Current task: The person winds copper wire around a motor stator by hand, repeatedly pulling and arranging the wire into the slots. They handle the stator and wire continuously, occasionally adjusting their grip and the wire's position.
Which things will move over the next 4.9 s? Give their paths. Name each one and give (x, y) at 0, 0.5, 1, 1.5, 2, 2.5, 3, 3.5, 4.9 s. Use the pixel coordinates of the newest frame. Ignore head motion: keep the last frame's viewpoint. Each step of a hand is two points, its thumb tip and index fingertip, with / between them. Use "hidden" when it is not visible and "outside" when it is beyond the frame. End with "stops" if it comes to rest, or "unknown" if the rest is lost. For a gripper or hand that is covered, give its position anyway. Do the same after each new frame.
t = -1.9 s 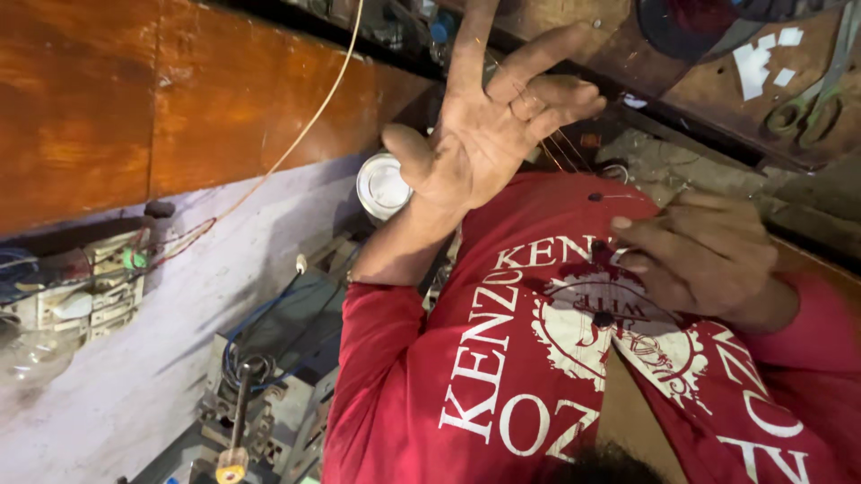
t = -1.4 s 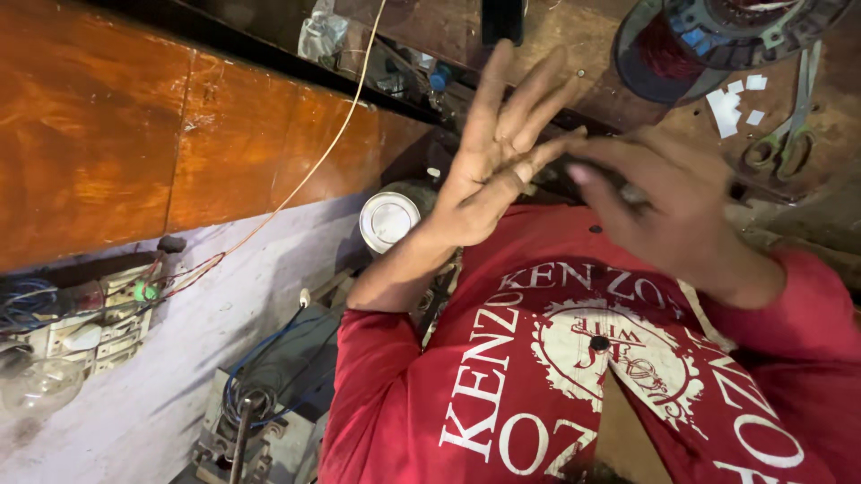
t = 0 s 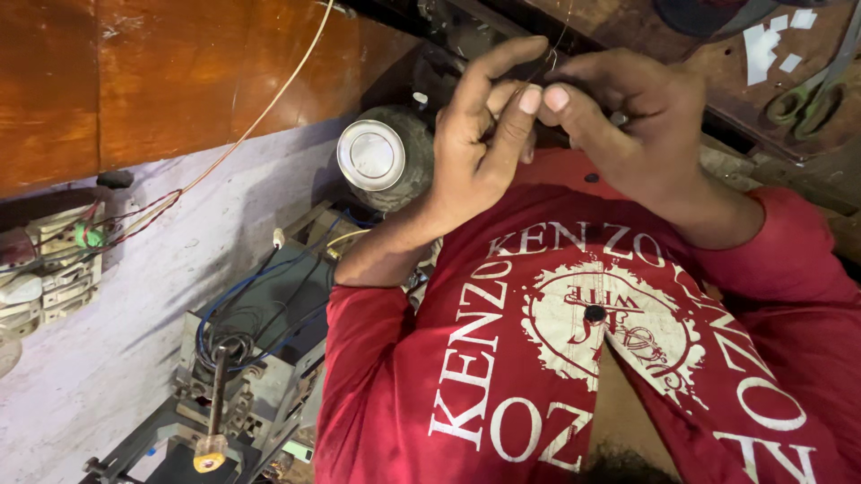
thin copper wire: (549, 65) (543, 71) (535, 88) (538, 88) (558, 108) (577, 90) (564, 92) (566, 88) (561, 65)
left hand: (530, 99)/(528, 51) (514, 84)/(531, 69) (542, 122)/(519, 79) (512, 84)/(527, 71) (529, 106)/(548, 99) (551, 115)/(557, 103) (540, 90)/(552, 58) (561, 95)/(550, 86) (436, 95)/(469, 35)
right hand: (557, 96)/(560, 88) (568, 83)/(563, 56) (560, 73)/(552, 78) (559, 108)/(554, 77) (581, 93)/(576, 70) (608, 78)/(593, 72) (586, 84)/(579, 85) (586, 80)/(585, 90) (609, 52)/(607, 70)

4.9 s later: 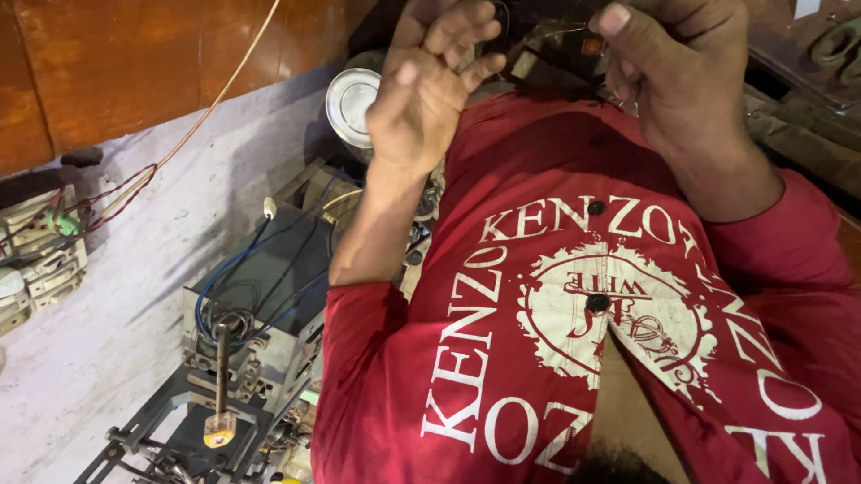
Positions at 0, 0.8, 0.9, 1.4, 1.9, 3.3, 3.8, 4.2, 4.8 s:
thin copper wire: (558, 31) (534, 57) (540, 62) (541, 47) (559, 38) (571, 40) (579, 43) (541, 28) (549, 26)
left hand: (415, 73)/outside (513, 48)/(523, 29) (521, 50)/(531, 36) (487, 29)/(482, 2) (527, 48)/(535, 26) outside/(508, 6) outside outside/(502, 4) (515, 16)/(517, 9)
right hand: (614, 13)/(612, 35) (538, 101)/(559, 75) (541, 84)/(558, 64) (583, 56)/(594, 62) (606, 41)/(608, 46) (654, 25)/(634, 26) (677, 43)/(667, 36) (714, 71)/(720, 65) (598, 127)/(668, 84)

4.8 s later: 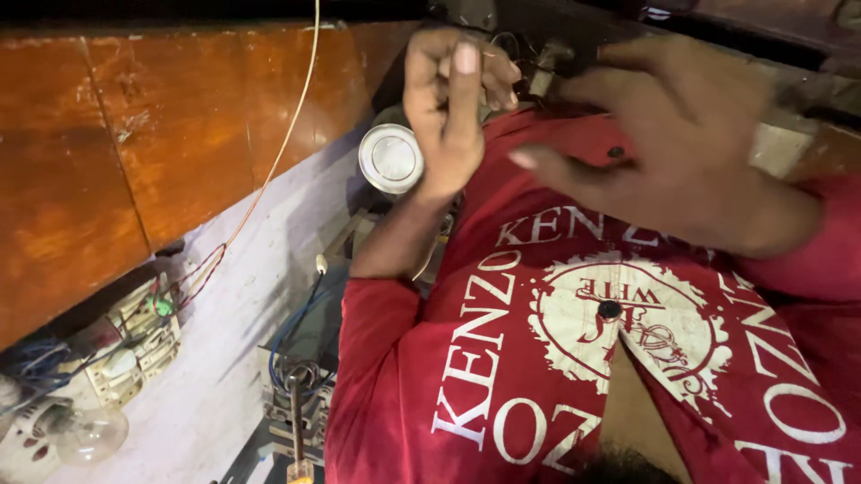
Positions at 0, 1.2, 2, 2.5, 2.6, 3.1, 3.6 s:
thin copper wire: (498, 56) (563, 54) (529, 51) (497, 126) (500, 137) (521, 90) (508, 94)
left hand: (464, 56)/(468, 49) (539, 64)/(546, 40) (496, 51)/(506, 39) (451, 33)/(468, 29) (442, 34)/(462, 31) (405, 45)/(430, 49) (396, 48)/(420, 48)
right hand: (544, 137)/(592, 89) (626, 43)/(631, 36) outside/(730, 19) (791, 42)/(766, 47) (784, 45)/(766, 43) (579, 85)/(576, 63) (652, 13)/(646, 16)

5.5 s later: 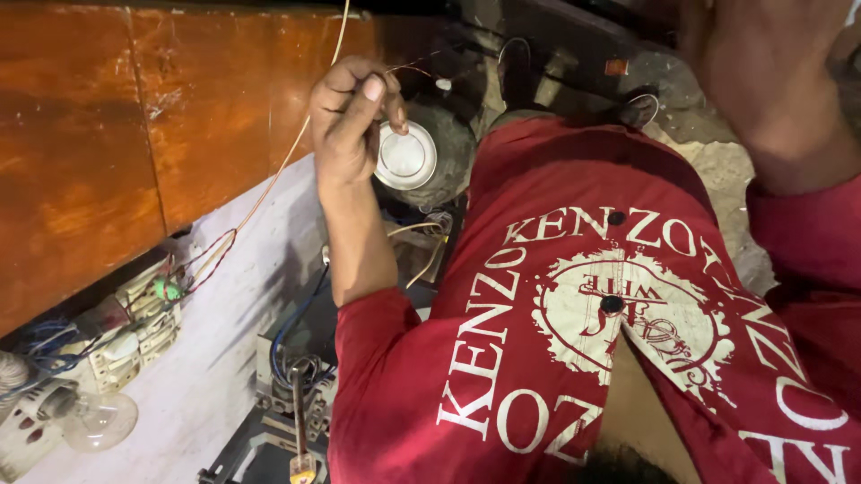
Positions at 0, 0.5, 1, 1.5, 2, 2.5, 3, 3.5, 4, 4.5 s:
thin copper wire: (412, 67) (424, 74) (580, 65) (723, 47) (740, 11) outside outside outside outside outside
left hand: (373, 83)/(383, 83) (362, 95)/(360, 90) (580, 40)/(582, 10) (682, 68)/(698, 52) outside outside outside outside outside outside
right hand: (717, 10)/outside (737, 32)/(740, 13) (585, 133)/(568, 102) outside (749, 36)/(717, 25) (742, 52)/(733, 39) outside outside outside outside

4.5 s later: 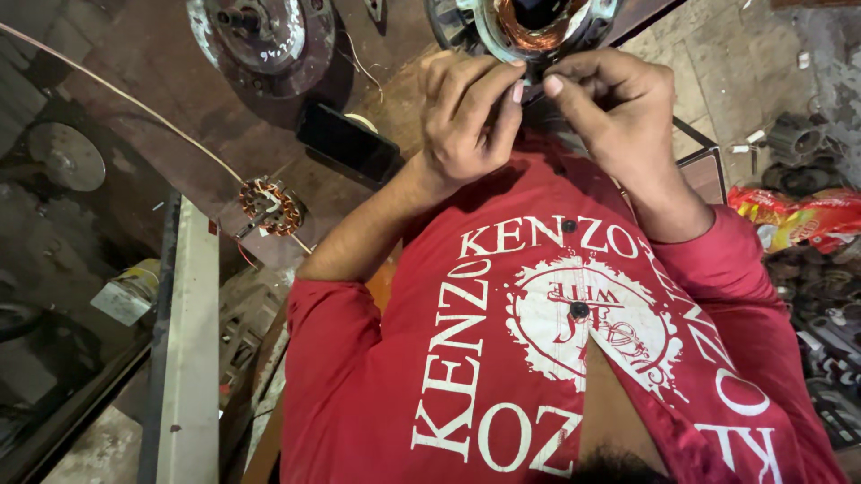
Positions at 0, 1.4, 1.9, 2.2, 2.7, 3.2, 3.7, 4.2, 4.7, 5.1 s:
thin copper wire: (534, 81) (549, 147) (544, 91) (519, 133) (540, 82) (557, 84) (539, 60) (516, 70) (529, 71) (529, 71)
left hand: (518, 85)/(518, 65) (538, 155)/(545, 128) (153, 254)/(226, 171) (465, 134)/(474, 111) (521, 88)/(529, 60) (551, 106)/(544, 67) (474, 56)/(490, 39) (430, 53)/(473, 44) (409, 149)/(424, 85) (420, 157)/(469, 78)
right hand: (554, 81)/(559, 79) (549, 182)/(536, 132) (548, 127)/(547, 113) (520, 170)/(525, 156) (555, 105)/(558, 91) (676, 272)/(672, 272) (605, 60)/(604, 54) (530, 81)/(536, 86) (544, 81)/(550, 89) (530, 97)/(536, 85)

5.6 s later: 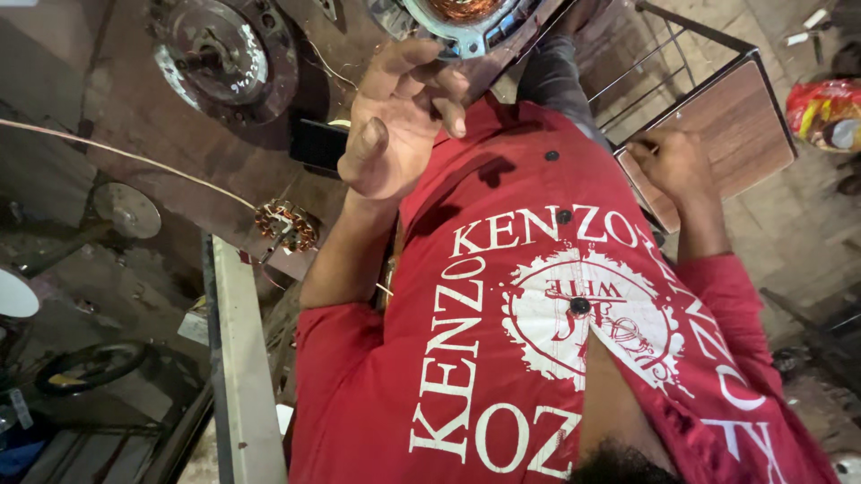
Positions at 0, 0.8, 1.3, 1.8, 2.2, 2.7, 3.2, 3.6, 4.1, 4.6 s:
thin copper wire: (612, 118) (609, 94) (648, 86) (663, 76) (656, 69) (623, 95) (517, 151) (492, 167) (473, 57) (522, 46)
left hand: (374, 131)/(431, 46) (386, 153)/(455, 70) (442, 316)/(419, 285) (614, 97)/(620, 82) (597, 86)/(600, 73) (599, 112)/(603, 62) (515, 165)/(510, 153) (476, 205)/(469, 186) (425, 124)/(411, 111) (478, 80)/(460, 29)
right hand: (627, 139)/(630, 132) (618, 105)/(617, 95) (663, 81)/(665, 67) (708, 72)/(685, 67) (729, 67)/(705, 69) (638, 99)/(650, 79) (769, 140)/(778, 125) (748, 143)/(767, 128) (526, 47)/(541, 14) (566, 42)/(585, 2)

